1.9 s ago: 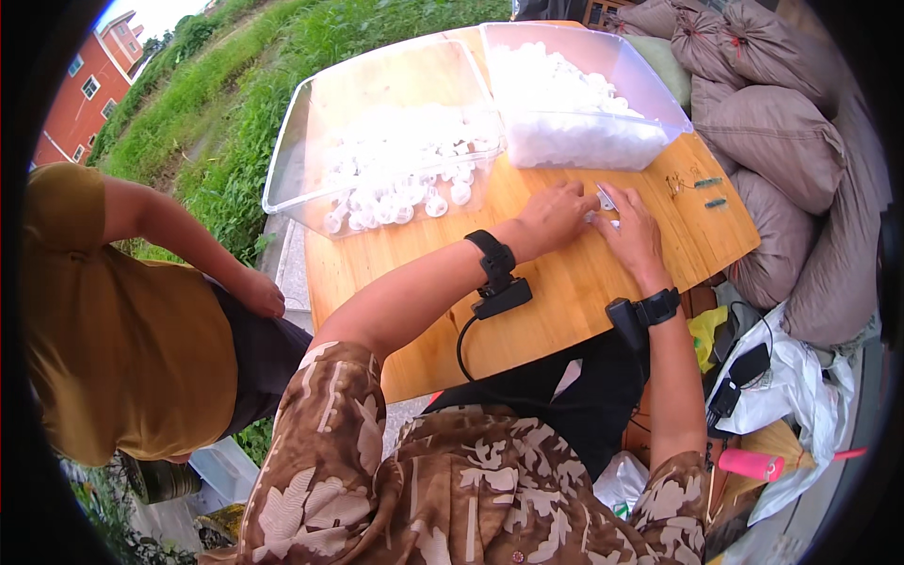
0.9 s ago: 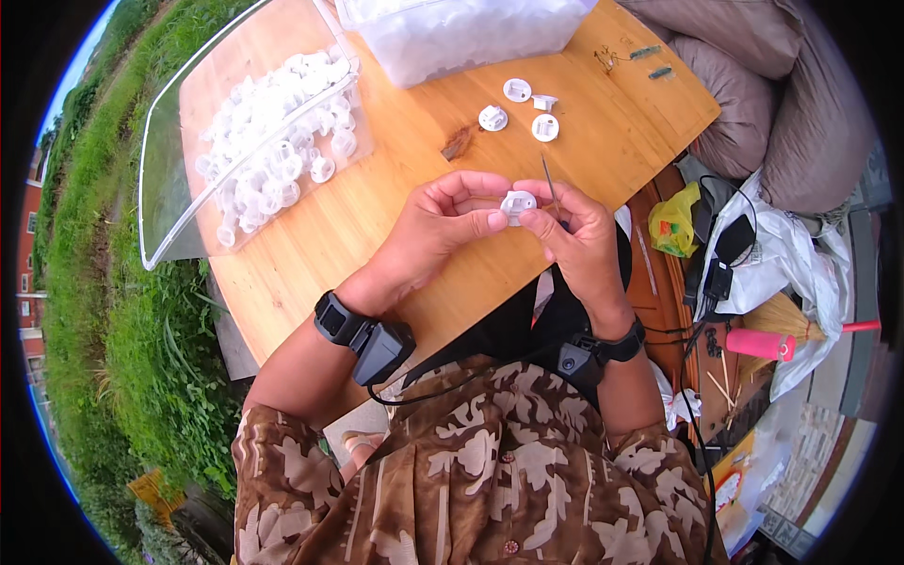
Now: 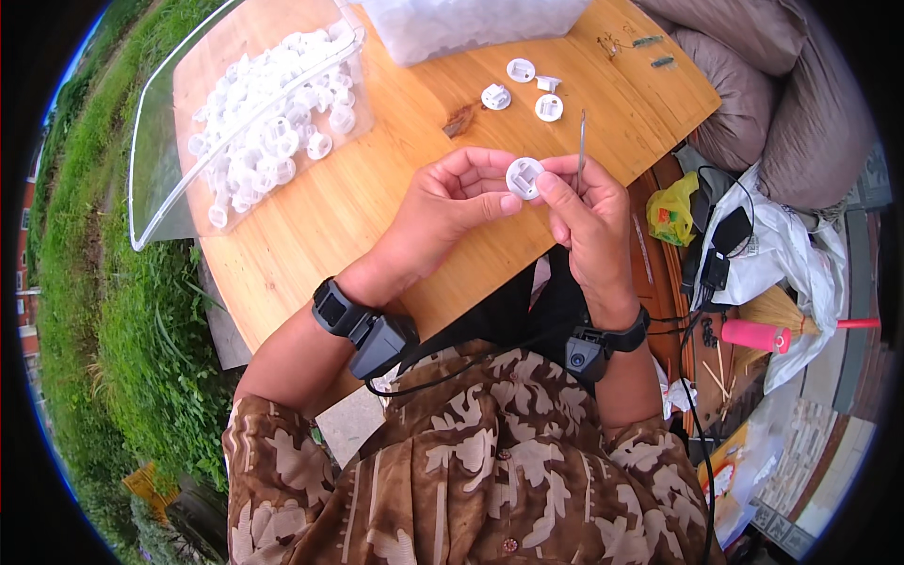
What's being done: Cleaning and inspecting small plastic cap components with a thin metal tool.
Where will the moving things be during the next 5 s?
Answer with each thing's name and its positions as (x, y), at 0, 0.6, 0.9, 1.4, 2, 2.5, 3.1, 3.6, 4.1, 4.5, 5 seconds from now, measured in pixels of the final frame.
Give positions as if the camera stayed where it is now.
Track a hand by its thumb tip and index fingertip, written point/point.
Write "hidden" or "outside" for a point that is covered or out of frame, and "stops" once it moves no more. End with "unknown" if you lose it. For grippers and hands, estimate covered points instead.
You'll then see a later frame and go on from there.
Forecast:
thin metal tool with dark blue handle: (581, 164) (570, 210) (570, 215) (562, 218) (562, 217) (558, 216) (549, 224) (564, 172) (585, 178) (557, 202) (556, 205)
small round white plastic cap: (525, 178) (522, 177) (524, 176) (523, 175) (523, 175) (524, 178) (522, 181) (519, 190) (511, 175) stops
left hand: (511, 194)/(516, 167) (515, 195)/(511, 162) (514, 198)/(515, 165) (511, 195)/(515, 161) (511, 195)/(514, 164) (511, 195)/(519, 165) (510, 194)/(518, 170) (510, 198)/(522, 178) (498, 178)/(511, 155) (496, 180)/(509, 163) (498, 187)/(510, 167)
right hand: (546, 176)/(538, 173) (531, 196)/(536, 183) (536, 198)/(534, 183) (532, 199)/(533, 178) (529, 202)/(532, 180) (529, 202)/(529, 176) (526, 208)/(522, 187) (520, 190)/(520, 182) (571, 180)/(555, 176) (567, 220)/(549, 183) (565, 221)/(548, 185)

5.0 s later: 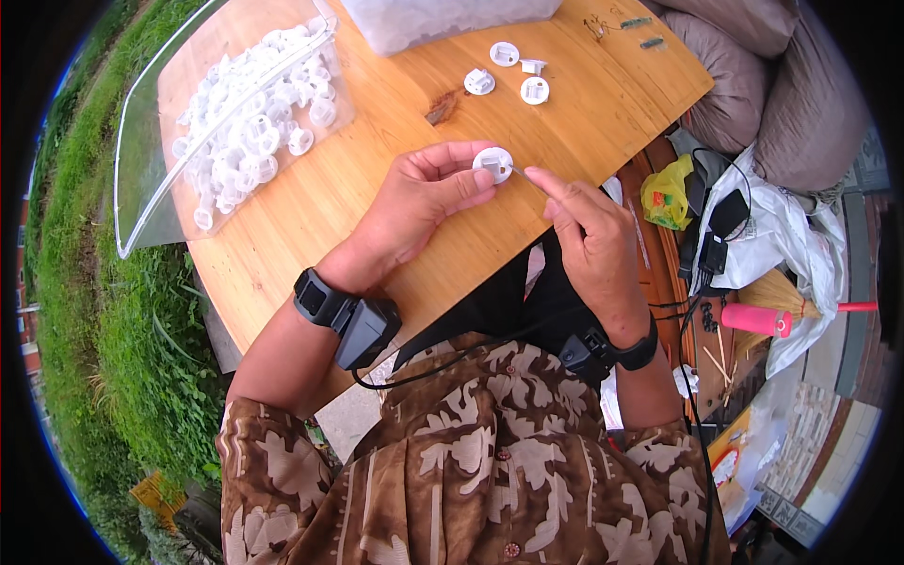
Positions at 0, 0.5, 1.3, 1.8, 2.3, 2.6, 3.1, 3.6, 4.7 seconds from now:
right hand: (556, 206)/(536, 169) (572, 202)/(541, 167) (553, 205)/(533, 170) (556, 212)/(530, 174) (577, 209)/(545, 170) (571, 201)/(532, 162) (569, 194)/(545, 163) (557, 203)/(532, 170) (570, 212)/(534, 167)

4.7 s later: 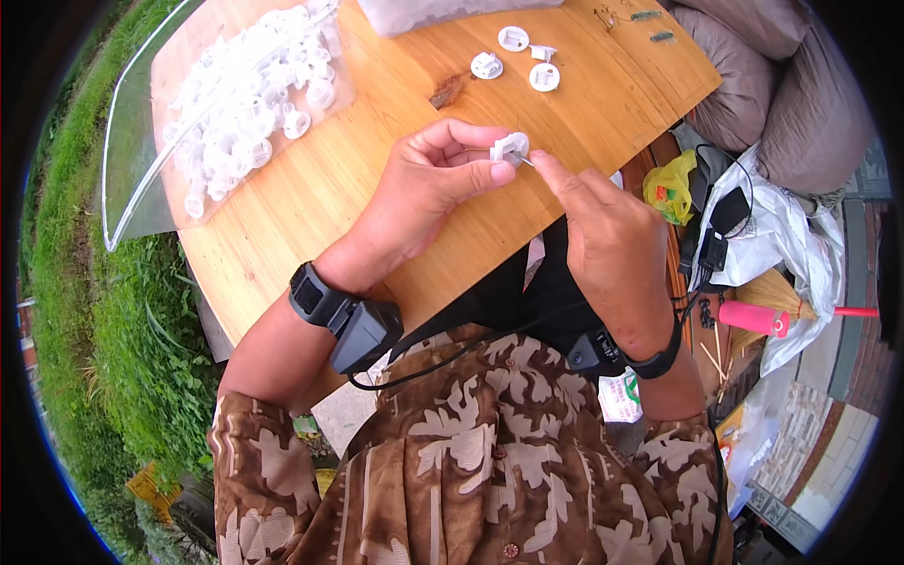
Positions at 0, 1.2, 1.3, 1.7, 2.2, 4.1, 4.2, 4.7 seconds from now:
thin metal tool with dark blue handle: (551, 174) (565, 179) (564, 180) (561, 186) (565, 183) (556, 191) (554, 190) (554, 200)
small round white plastic cap: (510, 150) (516, 160) (515, 161) (515, 168) (514, 162) stops
left hand: (507, 166)/(506, 139) (507, 174)/(516, 143) (508, 176)/(517, 145) (509, 186)/(516, 156) (506, 179)/(513, 149) (512, 179)/(511, 142) stops
right hand: (580, 204)/(545, 156) (598, 209)/(559, 162) (596, 208)/(557, 161) (594, 213)/(559, 173) (595, 212)/(560, 168) (575, 216)/(549, 175) (572, 213)/(547, 172) (570, 221)/(547, 189)

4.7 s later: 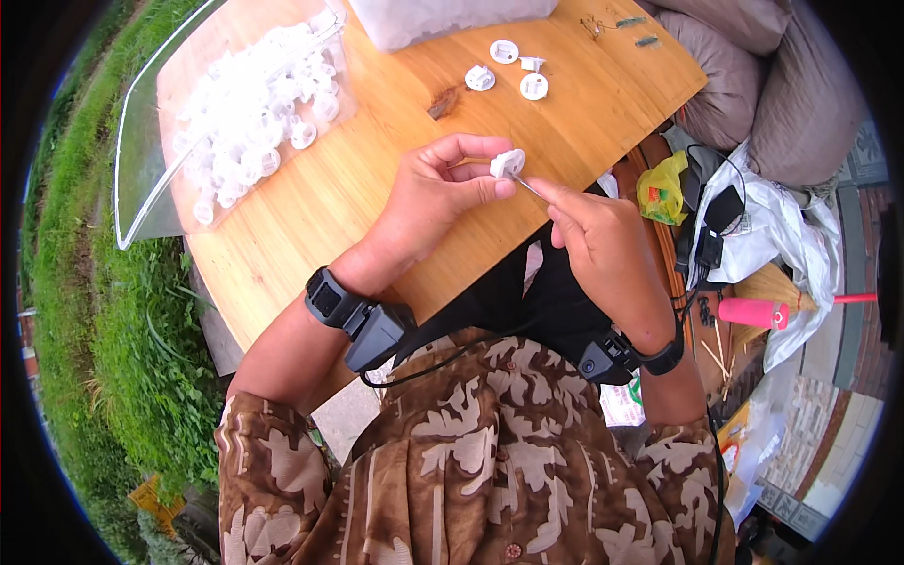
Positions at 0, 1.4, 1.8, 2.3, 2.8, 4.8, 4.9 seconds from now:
thin metal tool with dark blue handle: (547, 199) (599, 155) (549, 85) (562, 141) (559, 133) (547, 179) (547, 180)
small round white plastic cap: (507, 164) (482, 144) hidden hidden hidden hidden hidden
small round white plastic cap: (533, 86) (533, 86) (532, 86) (528, 167) (521, 158) (510, 166) (510, 166)
left hand: (505, 182)/(505, 146) (478, 166)/(478, 139) (233, 40)/outside (517, 185)/(526, 154) (508, 177)/(509, 147) (506, 179)/(508, 155) (506, 180)/(508, 155)
right hand: (562, 218)/(540, 189) (588, 185)/(586, 146) (535, 91)/(540, 78) (538, 167)/(537, 156) (535, 153)/(531, 148) (580, 207)/(541, 163) (580, 208)/(542, 164)

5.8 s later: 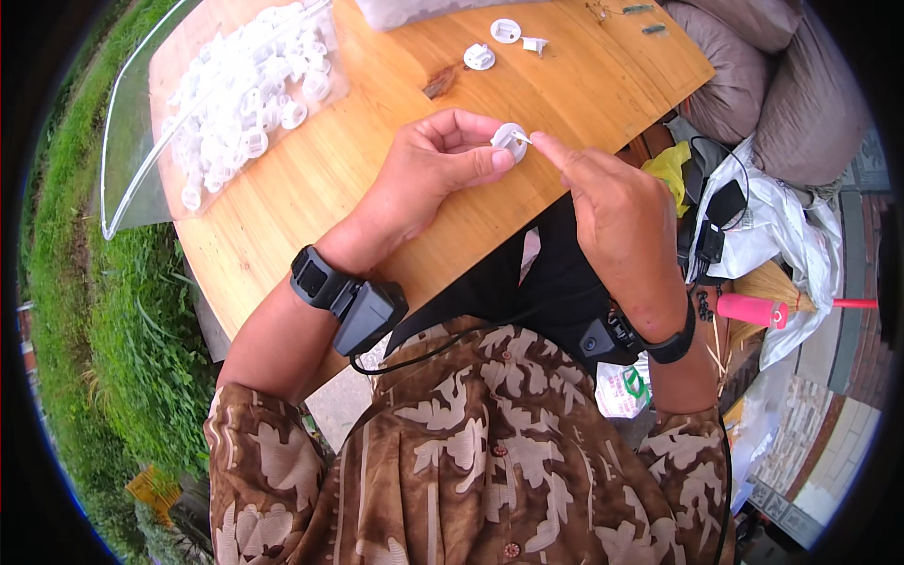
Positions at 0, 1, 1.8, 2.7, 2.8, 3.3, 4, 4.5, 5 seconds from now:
thin metal tool with dark blue handle: (552, 153) (547, 166) (576, 143) (561, 171) (556, 173) (563, 166) (559, 177) (562, 174) (577, 177)
right hand: (588, 186)/(547, 141) (577, 204)/(556, 163) (608, 173)/(576, 129) (589, 202)/(562, 152) (586, 208)/(557, 159) (593, 205)/(567, 151) (583, 214)/(561, 161) (584, 215)/(566, 158) (601, 216)/(580, 163)

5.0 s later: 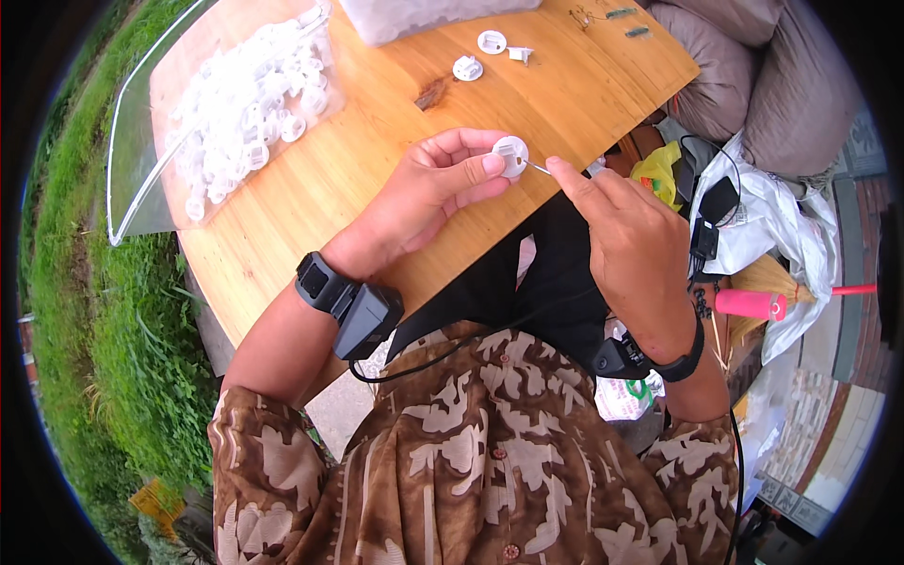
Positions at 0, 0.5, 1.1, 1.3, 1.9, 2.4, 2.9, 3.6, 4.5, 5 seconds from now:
thin metal tool with dark blue handle: (562, 178) (557, 170) (553, 171) (553, 172) (558, 177) (554, 175) (554, 179) (557, 166) (568, 160) (554, 160)
left hand: (492, 160)/(505, 143) (490, 158)/(505, 148) (499, 167)/(507, 151) (501, 174)/(507, 155) (500, 174)/(510, 160) (499, 170)/(510, 155) (504, 178)/(510, 160) (498, 166)/(508, 146) stops
right hand: (587, 214)/(564, 164) (597, 200)/(552, 159) (593, 201)/(551, 160) (587, 203)/(547, 162) (577, 207)/(547, 167) (587, 200)/(548, 161) (570, 211)/(560, 184) (589, 196)/(562, 156) (605, 189)/(574, 150) (582, 188)/(556, 152)

